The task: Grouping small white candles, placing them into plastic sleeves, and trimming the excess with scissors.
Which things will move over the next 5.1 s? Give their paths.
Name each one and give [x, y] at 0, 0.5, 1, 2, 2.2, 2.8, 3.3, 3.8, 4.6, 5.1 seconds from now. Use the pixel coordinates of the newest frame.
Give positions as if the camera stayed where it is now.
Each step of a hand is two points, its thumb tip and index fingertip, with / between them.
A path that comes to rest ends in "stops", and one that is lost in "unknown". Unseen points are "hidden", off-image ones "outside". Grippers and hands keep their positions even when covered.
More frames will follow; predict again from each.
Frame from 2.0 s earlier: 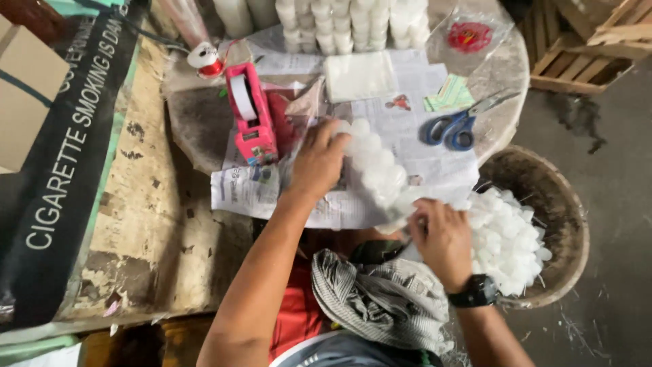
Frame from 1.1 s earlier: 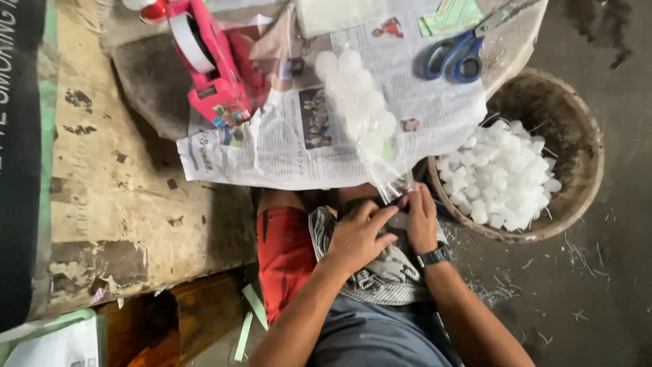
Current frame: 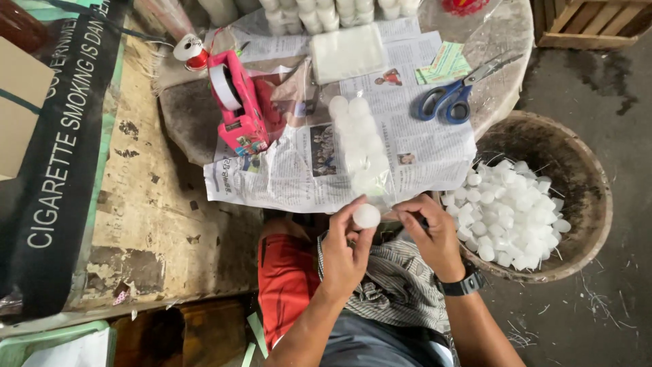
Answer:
small white candle: [367, 216] [377, 226] hidden hidden hidden hidden hidden hidden hidden hidden
left hand: [369, 225]/[358, 203] [378, 233]/[376, 213] [363, 210]/[362, 202] [355, 211]/[333, 194] [345, 197]/[341, 190] [353, 209]/[330, 183] [364, 206]/[331, 185] [363, 189]/[343, 183] [352, 190]/[332, 186] [346, 178]/[334, 171]
right hand: [400, 213]/[394, 210] [397, 214]/[388, 216] [375, 223]/[370, 221] [372, 204]/[374, 202] [354, 215]/[370, 201] [376, 208]/[390, 197] [374, 203]/[381, 199] [375, 208]/[381, 205] [368, 211]/[377, 201] [365, 189]/[375, 190]

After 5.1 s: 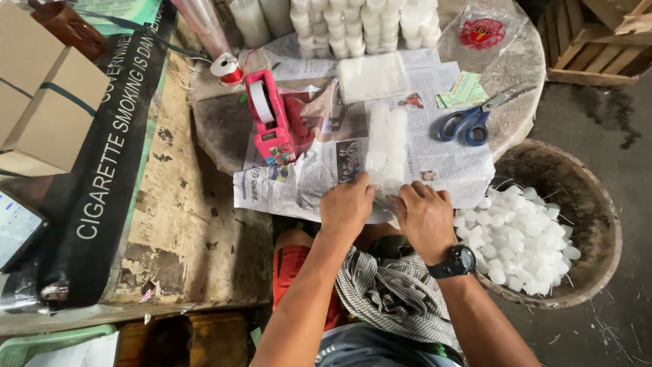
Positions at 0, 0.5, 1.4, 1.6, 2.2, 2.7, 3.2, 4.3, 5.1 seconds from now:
clear plastic sleeve of white candles: [387, 153] [378, 151] [375, 155] stops
left hand: [375, 192]/[364, 184] [375, 203]/[362, 192] [339, 213]/[337, 212] [320, 221]/[316, 204] [368, 204]/[371, 207] [379, 211]/[375, 207] [390, 212]/[389, 196] [379, 196]/[375, 195] [390, 198]/[379, 199]
right hand: [394, 203]/[404, 204] [394, 214]/[406, 204] [395, 211]/[384, 201] [397, 213]/[390, 196] [402, 192]/[389, 193] [396, 200]/[390, 191] [397, 198]/[404, 203] [397, 188]/[399, 191] [393, 198]/[395, 194]

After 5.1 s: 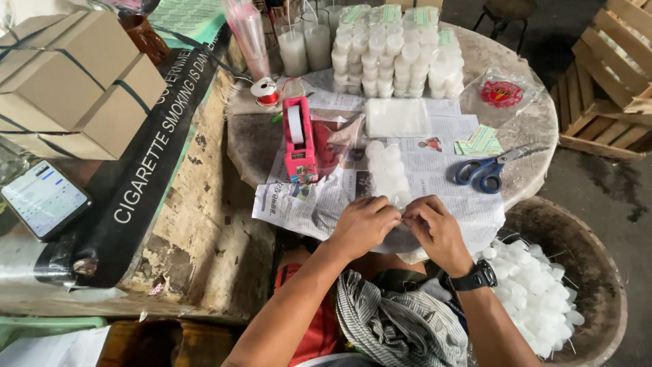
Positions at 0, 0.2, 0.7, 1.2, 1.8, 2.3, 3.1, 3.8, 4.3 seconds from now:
left hand: [402, 220]/[391, 220] [403, 221]/[395, 221] [387, 219]/[386, 212] [396, 214]/[390, 212] [388, 211]/[387, 208] [302, 141]/[290, 136] [273, 148]/[277, 141] [293, 171]/[288, 172] [377, 221]/[391, 221]
right hand: [404, 220]/[406, 217] [409, 223]/[410, 222] [404, 216]/[407, 216] [403, 217]/[405, 215] [394, 227]/[399, 213] [395, 228]/[395, 215] [393, 228]/[393, 216] [388, 227]/[388, 215] [393, 227]/[395, 215]

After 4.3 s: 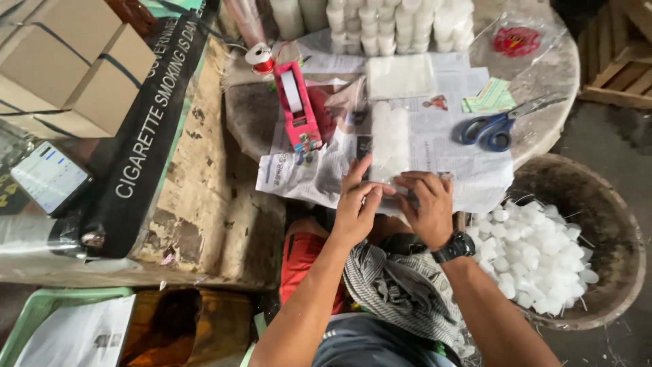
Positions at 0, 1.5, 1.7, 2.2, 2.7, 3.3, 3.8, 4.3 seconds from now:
left hand: [378, 188]/[393, 188] [380, 195]/[387, 172] [398, 186]/[395, 183] [399, 174]/[395, 173] [392, 163]/[385, 159] [367, 173]/[369, 159] [299, 112]/[295, 120] [270, 122]/[273, 110]
right hand: [396, 194]/[397, 181] [395, 193]/[407, 186] [397, 192]/[409, 186] [397, 190]/[404, 184] [397, 191]/[397, 182] [392, 189]/[393, 158] [389, 191]/[396, 158] [390, 189]/[398, 157]

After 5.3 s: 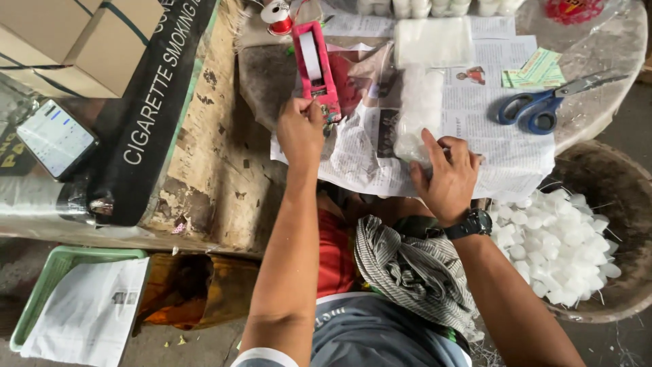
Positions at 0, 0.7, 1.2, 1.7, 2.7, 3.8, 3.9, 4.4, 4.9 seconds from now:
left hand: [315, 102]/[310, 105] [406, 160]/[406, 156] [407, 155]/[407, 151] [406, 161]/[410, 150] [408, 140]/[391, 134] [408, 160]/[397, 149] [402, 163]/[395, 150] [403, 159]/[411, 144] [403, 157]/[413, 146]
right hand: [412, 162]/[425, 131] [419, 169]/[422, 140] [419, 168]/[423, 141] [408, 172]/[423, 146] [405, 165]/[417, 147] [415, 171]/[413, 144] [416, 175]/[415, 140] [425, 169]/[428, 153] [433, 166]/[427, 152]

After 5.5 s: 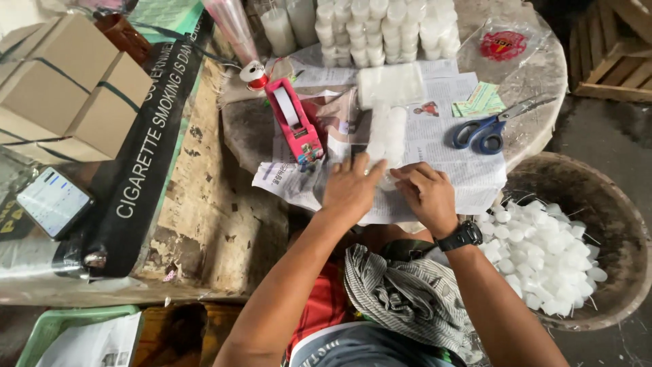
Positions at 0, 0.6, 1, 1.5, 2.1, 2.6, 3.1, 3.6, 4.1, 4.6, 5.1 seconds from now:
left hand: [372, 184]/[383, 165] [290, 119]/[281, 124] [292, 126]/[294, 135] [294, 121]/[292, 125] [284, 159]/[283, 160] [388, 185]/[397, 189] [390, 181]/[401, 181] [387, 181]/[398, 179] [387, 184]/[391, 176] [394, 179]/[390, 174] [388, 167]/[384, 155]
right hand: [397, 186]/[397, 180] [398, 189]/[401, 188] [393, 189]/[395, 184] [308, 145]/[304, 130] [310, 148]/[303, 131] [425, 200]/[422, 175] [392, 200]/[402, 176] [392, 193]/[400, 172] [394, 191]/[399, 173] [395, 193]/[404, 178] [392, 192]/[402, 167]

